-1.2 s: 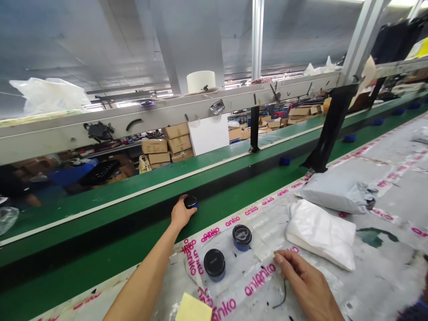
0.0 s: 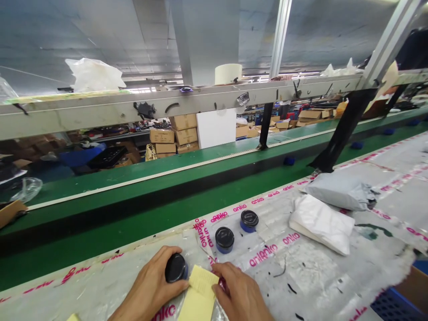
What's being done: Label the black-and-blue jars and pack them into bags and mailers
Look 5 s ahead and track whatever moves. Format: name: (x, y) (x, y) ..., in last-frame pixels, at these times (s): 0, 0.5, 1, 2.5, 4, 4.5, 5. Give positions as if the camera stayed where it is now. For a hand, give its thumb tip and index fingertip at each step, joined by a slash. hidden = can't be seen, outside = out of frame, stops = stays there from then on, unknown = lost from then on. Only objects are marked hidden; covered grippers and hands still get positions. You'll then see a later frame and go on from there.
black-and-blue jar: (176, 268) (189, 263) stops
yellow label sheet: (199, 296) (216, 300) (226, 301) outside outside outside outside
left hand: (180, 280)/(183, 254) (197, 273)/(186, 256) (195, 275)/(190, 247) (207, 290)/(198, 311) (201, 309)/outside (200, 309)/outside (199, 306)/(202, 319)
right hand: (222, 285)/(210, 272) (231, 272)/(225, 268) (235, 266)/(231, 265) (226, 288)/(220, 296) (221, 303)/(211, 311) (221, 305)/(215, 312) (224, 306)/(216, 312)

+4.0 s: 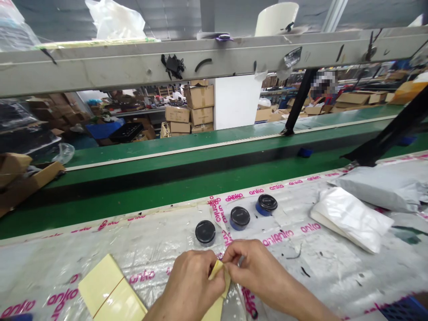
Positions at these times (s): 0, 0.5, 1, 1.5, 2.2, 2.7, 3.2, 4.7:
yellow label sheet: (217, 296) (215, 303) (214, 308) (210, 314) (208, 320) (173, 288) (158, 269) (158, 269)
left hand: (213, 269)/(209, 283) (213, 268)/(213, 280) (212, 267)/(213, 276) (211, 268)/(213, 276) (208, 272)/(213, 274) (171, 257)/(174, 261) (200, 245)/(208, 219) (208, 241)/(210, 219)
right hand: (233, 268)/(224, 272) (234, 269)/(228, 274) (236, 271)/(229, 274) (233, 274)/(228, 274) (228, 274)/(226, 277) (224, 257)/(229, 260) (229, 249)/(233, 254) (223, 234)/(223, 241)

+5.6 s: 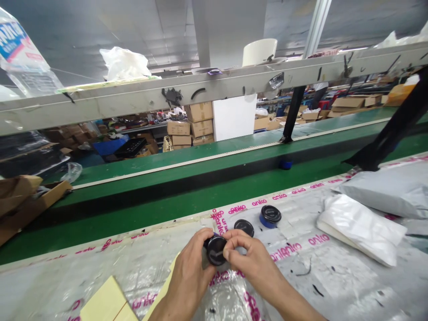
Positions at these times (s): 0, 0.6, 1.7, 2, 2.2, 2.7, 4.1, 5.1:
right hand: (228, 252)/(227, 259) (228, 252)/(226, 258) (227, 255)/(225, 260) (226, 255)/(224, 260) (227, 255)/(224, 260) (228, 255)/(225, 260) (226, 252)/(224, 258) (221, 249)/(223, 241)

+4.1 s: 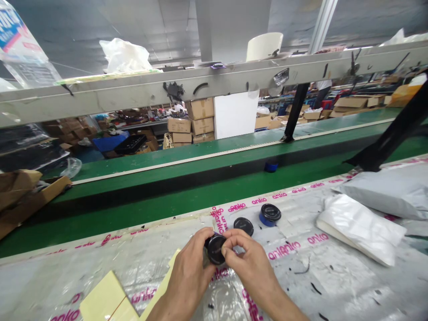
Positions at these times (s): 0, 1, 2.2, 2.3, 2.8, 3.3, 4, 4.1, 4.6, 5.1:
black-and-blue jar: (216, 250) (218, 251) (218, 225) stops
black-and-blue jar: (271, 167) (271, 167) (271, 167) (271, 167) (271, 167) (239, 166) (157, 316) (130, 308) (145, 269) (180, 255)
yellow label sheet: (161, 289) (161, 289) (161, 289) (161, 289) (161, 289) (161, 289) (161, 289) (162, 291) (165, 305) (186, 305)
left hand: (209, 262)/(216, 235) (214, 261)/(215, 236) (220, 236)/(219, 218) (221, 236)/(219, 217) unknown
right hand: (226, 249)/(223, 255) (220, 246)/(223, 239) (250, 235)/(245, 234) (250, 236)/(245, 234) (266, 164)/(268, 161) (245, 168)/(248, 162) (205, 254)/(198, 253) (204, 257)/(200, 250) (200, 271)/(193, 251) (215, 287)/(212, 270)

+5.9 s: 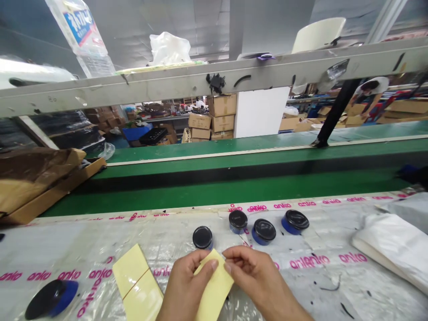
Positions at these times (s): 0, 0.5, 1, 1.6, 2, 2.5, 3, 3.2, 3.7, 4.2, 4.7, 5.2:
black-and-blue jar: (203, 238) (203, 238) (203, 238) (203, 238) (203, 238) (203, 238) (210, 238) (214, 236) (222, 237) (234, 247) (268, 267) (268, 268)
yellow label sheet: (214, 287) (216, 290) (219, 293) (217, 279) (215, 280) (182, 290) (217, 273) stops
left hand: (220, 258)/(220, 266) (221, 256)/(216, 277) (225, 262)/(224, 276) (222, 272)/(223, 263) (212, 273)/(217, 258) (193, 250)/(191, 224) (205, 248)/(217, 224) (207, 251)/(215, 215) (218, 252)/(219, 219) (230, 260)/(235, 235) (259, 283)/(260, 247) (261, 278)/(261, 250)
right hand: (225, 263)/(218, 260) (225, 265)/(223, 268) (231, 268)/(229, 275) (233, 271)/(228, 278) (232, 265)/(231, 273) (234, 252)/(239, 264) (238, 253)/(244, 266) (240, 249)/(243, 262) (243, 245)/(246, 260) (250, 246)/(251, 257) (280, 257)/(286, 277) (280, 266)/(283, 279)

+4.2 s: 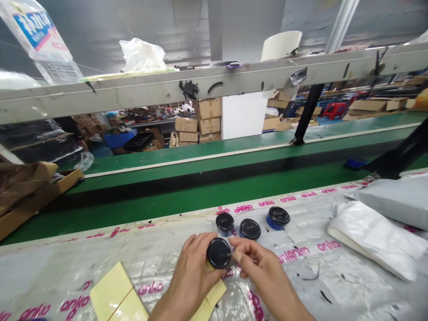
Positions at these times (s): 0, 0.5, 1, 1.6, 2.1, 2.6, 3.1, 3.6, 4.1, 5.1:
black-and-blue jar: (219, 253) (253, 270) (254, 270) (256, 271) (255, 273) (256, 273) (256, 273) (256, 272) (256, 273) (256, 266)
left hand: (218, 267)/(221, 240) (248, 286)/(247, 249) (250, 281)/(248, 252) (255, 284)/(253, 254) (254, 287)/(252, 253) (252, 286)/(253, 253) (250, 285)/(253, 253) (250, 283)/(254, 254) (251, 281)/(254, 254) (245, 278)/(245, 244)
right hand: (235, 251)/(237, 262) (263, 258)/(270, 277) (264, 267)/(267, 280) (264, 269)/(266, 279) (264, 271)/(266, 282) (263, 270)/(268, 283) (264, 269)/(267, 281) (265, 272)/(265, 280) (262, 268)/(263, 276) (257, 280)/(257, 251)

